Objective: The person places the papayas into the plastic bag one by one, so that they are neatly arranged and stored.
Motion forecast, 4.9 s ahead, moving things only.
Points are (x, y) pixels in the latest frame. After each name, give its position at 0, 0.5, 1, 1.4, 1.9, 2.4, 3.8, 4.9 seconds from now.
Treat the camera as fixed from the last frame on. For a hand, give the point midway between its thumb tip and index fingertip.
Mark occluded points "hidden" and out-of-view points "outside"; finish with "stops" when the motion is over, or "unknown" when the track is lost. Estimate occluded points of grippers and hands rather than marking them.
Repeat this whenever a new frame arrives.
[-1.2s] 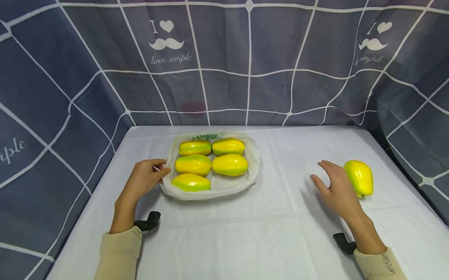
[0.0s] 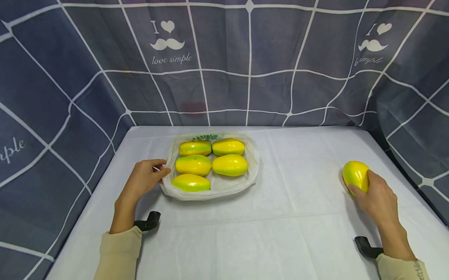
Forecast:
yellow papaya: (356, 178) (351, 178) (346, 179) (346, 179) (345, 180) (335, 178) (247, 164) (222, 178)
right hand: (362, 180) (359, 178) (352, 177) (352, 178) (351, 179) (340, 175) (248, 167) (221, 179)

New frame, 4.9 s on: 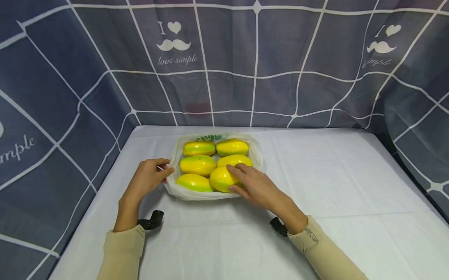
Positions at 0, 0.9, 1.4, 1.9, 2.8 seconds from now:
right hand: (226, 180) (230, 190) (233, 192) (233, 191) (230, 188)

